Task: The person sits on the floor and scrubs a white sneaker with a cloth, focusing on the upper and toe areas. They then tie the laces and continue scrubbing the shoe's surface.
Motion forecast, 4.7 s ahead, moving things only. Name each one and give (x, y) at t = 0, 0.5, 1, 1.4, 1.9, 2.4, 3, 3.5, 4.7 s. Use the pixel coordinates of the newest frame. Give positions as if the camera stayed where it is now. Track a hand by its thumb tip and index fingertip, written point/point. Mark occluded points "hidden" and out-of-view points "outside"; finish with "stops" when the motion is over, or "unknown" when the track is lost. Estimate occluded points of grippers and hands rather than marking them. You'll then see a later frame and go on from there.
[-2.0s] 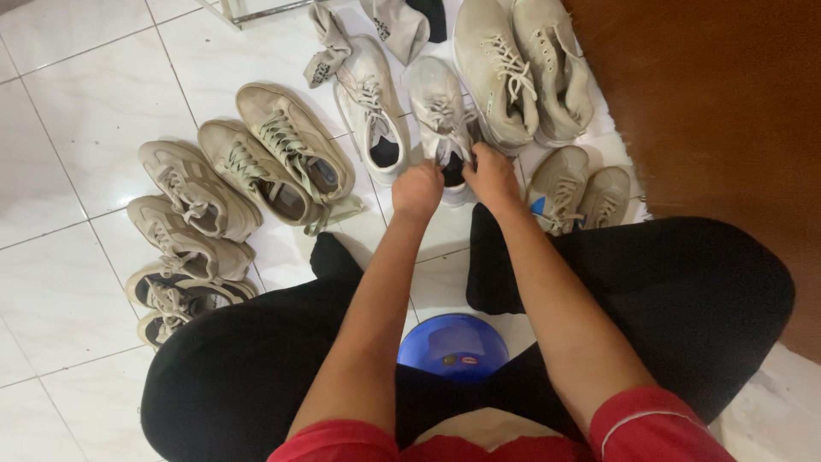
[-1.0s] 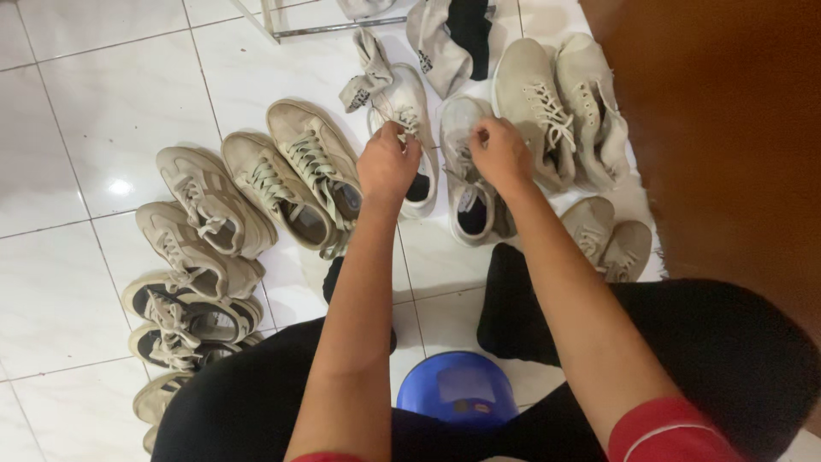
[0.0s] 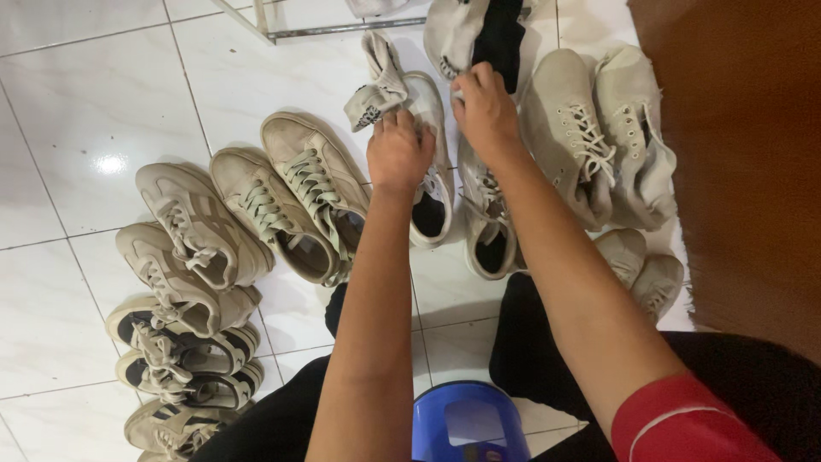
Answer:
white sneaker: (486, 199) (486, 199) (486, 199) (485, 195) (487, 179) (489, 177) (494, 194) (511, 195) (515, 186)
light grey sock with black print: (453, 38) (440, 122) (489, 172) (521, 172) (506, 200) (500, 209) (477, 234) hidden (496, 203)
left hand: (428, 128)/(407, 122) (446, 166)/(424, 103) (501, 209)/(483, 170) (479, 246)/(475, 225) (478, 225)/(484, 205) (484, 212)/(479, 207) (480, 208)/(478, 206) (510, 220)/(501, 220) (515, 242)/(478, 207)
right hand: (457, 107)/(459, 90) (460, 157)/(463, 127) (506, 197)/(502, 171) (533, 202)/(539, 173) (530, 228)/(527, 204) (512, 247)/(527, 216) (491, 270)/(501, 245) (492, 248)/(509, 240) (526, 220)/(524, 206)

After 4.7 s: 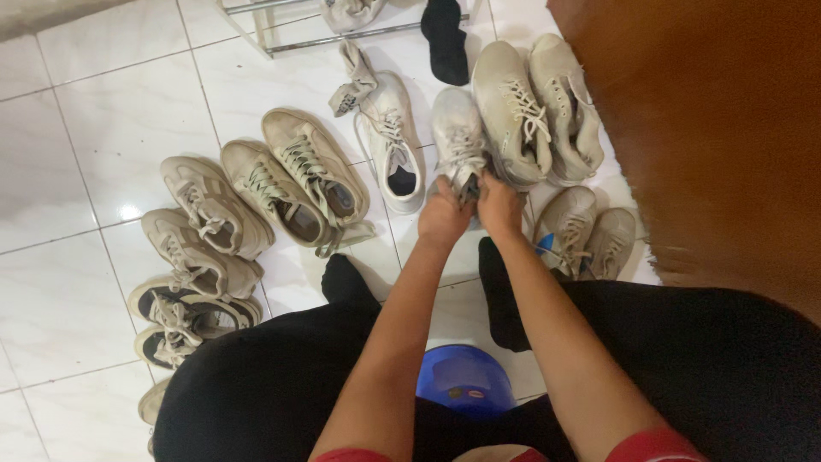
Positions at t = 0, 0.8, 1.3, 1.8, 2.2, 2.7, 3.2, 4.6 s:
white sneaker: (391, 141) (391, 141) (391, 141) (391, 141) (390, 153) (386, 142) (386, 139) (379, 196)
white sneaker: (459, 144) (447, 156) stops
light grey sock with black print: (353, 81) (353, 81) (354, 104) (361, 105) (421, 122) (435, 142) (435, 144) (420, 184)
grey-brown cleaning cloth: (500, 188) (500, 188) (500, 188) (500, 188) (500, 188) (500, 188) (500, 188) (477, 170)
left hand: (475, 203)/(440, 178) (366, 152)/(347, 143) (359, 145)/(341, 127) (358, 137)/(343, 117) (408, 187)/(405, 174) (396, 177)/(398, 167) (400, 178)/(396, 173) (371, 222)/(366, 203)
right hand: (482, 184)/(481, 174) (400, 145)/(398, 122) (367, 135)/(368, 81) (374, 123)/(373, 99) (427, 149)/(431, 129) (441, 166)/(447, 147) (441, 171)/(448, 152) (477, 200)/(479, 180)

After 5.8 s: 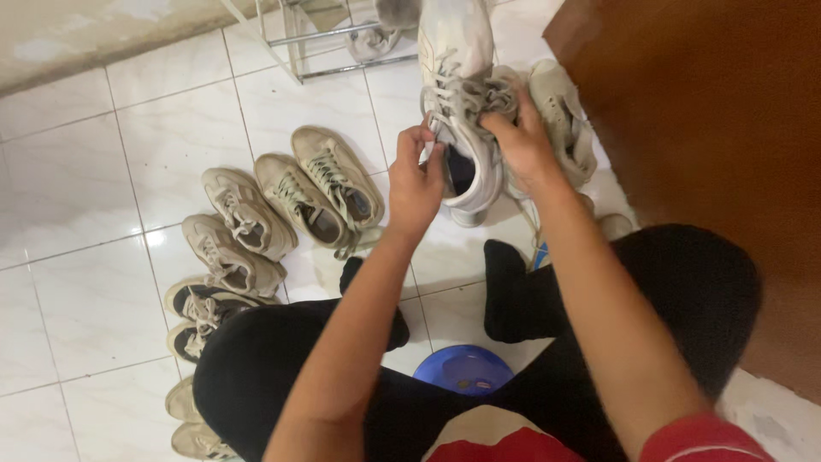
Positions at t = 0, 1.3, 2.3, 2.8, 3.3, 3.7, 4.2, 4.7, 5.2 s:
white sneaker: (458, 103) (443, 111) (457, 102) (440, 93) (435, 92) (450, 105) (440, 91) (452, 104) (431, 93)
grey-brown cleaning cloth: (498, 100) (464, 85) (500, 8) (444, 63) (451, 68) (448, 43) (454, 78) (472, 25) (447, 86)
left hand: (439, 142)/(429, 133) (432, 135)/(424, 143) (448, 132)/(438, 146) (416, 111)/(418, 126) (420, 112)/(423, 128) (434, 123)/(428, 137) (424, 115)/(423, 130) (413, 116)/(421, 133) (397, 111)/(408, 130)
right hand: (487, 118)/(491, 86) (447, 152)/(443, 108) (484, 70)/(495, 15) (441, 128)/(442, 76) (445, 125)/(450, 78) (450, 103)/(442, 56) (445, 140)/(447, 90) (448, 89)/(460, 27) (438, 148)/(441, 92)

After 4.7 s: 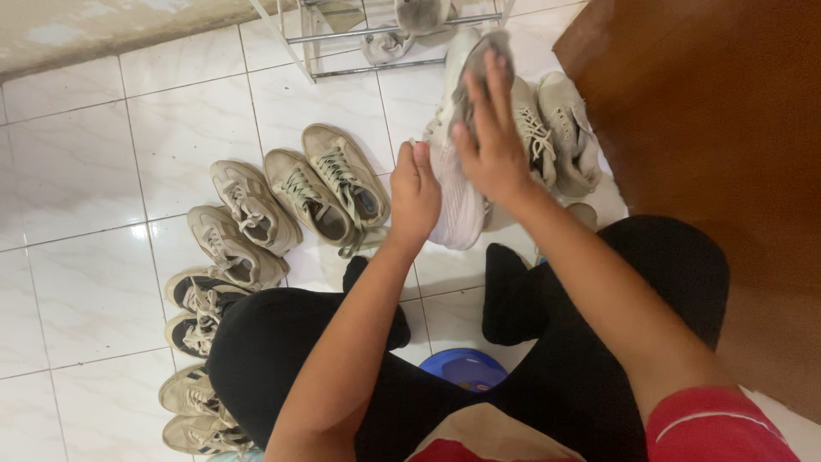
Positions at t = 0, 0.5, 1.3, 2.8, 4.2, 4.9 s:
white sneaker: (459, 135) (440, 123) (461, 139) (464, 134) (456, 126) (472, 133)
grey-brown cleaning cloth: (485, 67) (458, 119) (498, 75) (496, 67) (482, 110) (518, 56)
left hand: (422, 143)/(428, 159) (408, 137)/(415, 155) (443, 150)/(438, 166) (448, 152)/(440, 165) (445, 150)/(441, 163) (463, 160)/(455, 169)
right hand: (457, 121)/(472, 66) (444, 175)/(450, 123) (467, 129)/(479, 80) (475, 122)/(485, 74) (465, 155)/(475, 109) (495, 109)/(507, 63)

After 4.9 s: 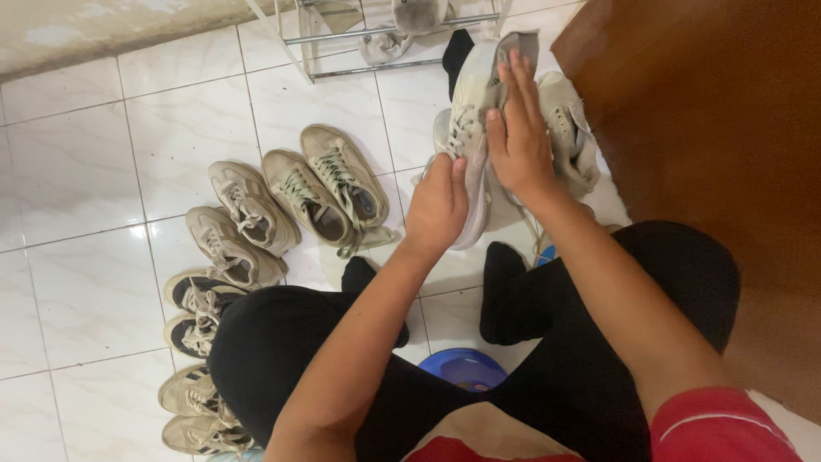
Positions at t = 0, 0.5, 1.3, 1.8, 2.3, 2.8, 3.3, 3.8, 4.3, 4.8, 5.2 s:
white sneaker: (471, 135) (450, 125) (447, 120) (470, 129) (460, 126) (463, 126) (472, 133) (458, 122) (472, 134) (454, 123) (468, 135)
grey-brown cleaning cloth: (516, 58) (456, 125) (465, 138) (501, 105) (479, 113) (478, 129) (511, 70) (472, 136) (518, 58) (463, 132) (513, 69)
left hand: (463, 161)/(454, 171) (434, 144)/(434, 161) (430, 142)/(434, 160) (458, 152)/(455, 166) (444, 146)/(444, 158) (452, 147)/(449, 162) (459, 157)/(455, 171) (443, 143)/(440, 160) (466, 159)/(457, 171) (437, 143)/(436, 161) (460, 158)/(453, 171)
right hand: (493, 110)/(505, 64) (459, 168)/(455, 124) (458, 186)/(469, 137) (484, 139)/(509, 94) (461, 159)/(474, 108) (471, 164)/(485, 116) (484, 115)/(502, 65) (464, 183)/(470, 134) (493, 114)/(501, 64) (460, 179)/(461, 132) (491, 120)/(511, 71)

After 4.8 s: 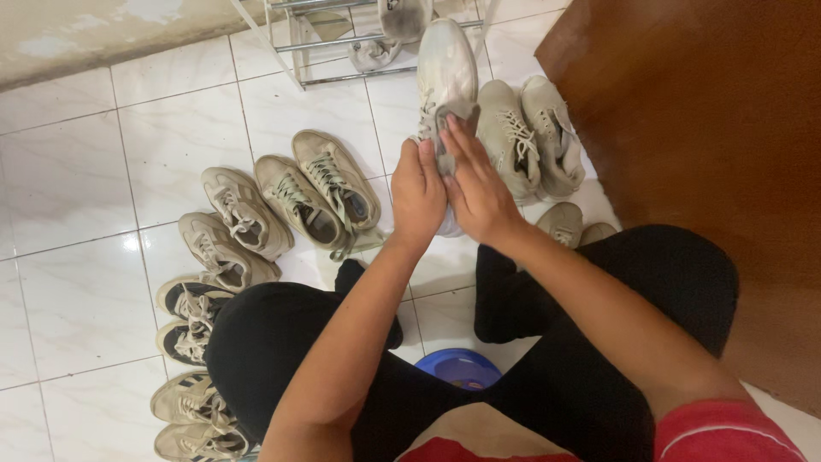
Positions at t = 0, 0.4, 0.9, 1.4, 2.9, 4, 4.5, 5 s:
white sneaker: (444, 122) (458, 134) (436, 110) (464, 132) (463, 138) (461, 131) (423, 114) (456, 135)
grey-brown cleaning cloth: (453, 131) (500, 69) (459, 136) (506, 62) (500, 66) (501, 61) (449, 144) (489, 79)
left hand: (427, 142)/(427, 160) (450, 156)/(444, 170) (423, 139)/(425, 156) (458, 159)/(452, 174) (452, 157)/(447, 170) (447, 153)/(444, 168) (412, 142)/(420, 155) (441, 154)/(444, 169)
right hand: (451, 177)/(451, 131) (480, 119)/(498, 71) (451, 191)/(461, 139) (483, 113)/(499, 62) (479, 118)/(486, 69) (476, 111)/(500, 56) (443, 198)/(449, 148) (468, 125)/(483, 78)

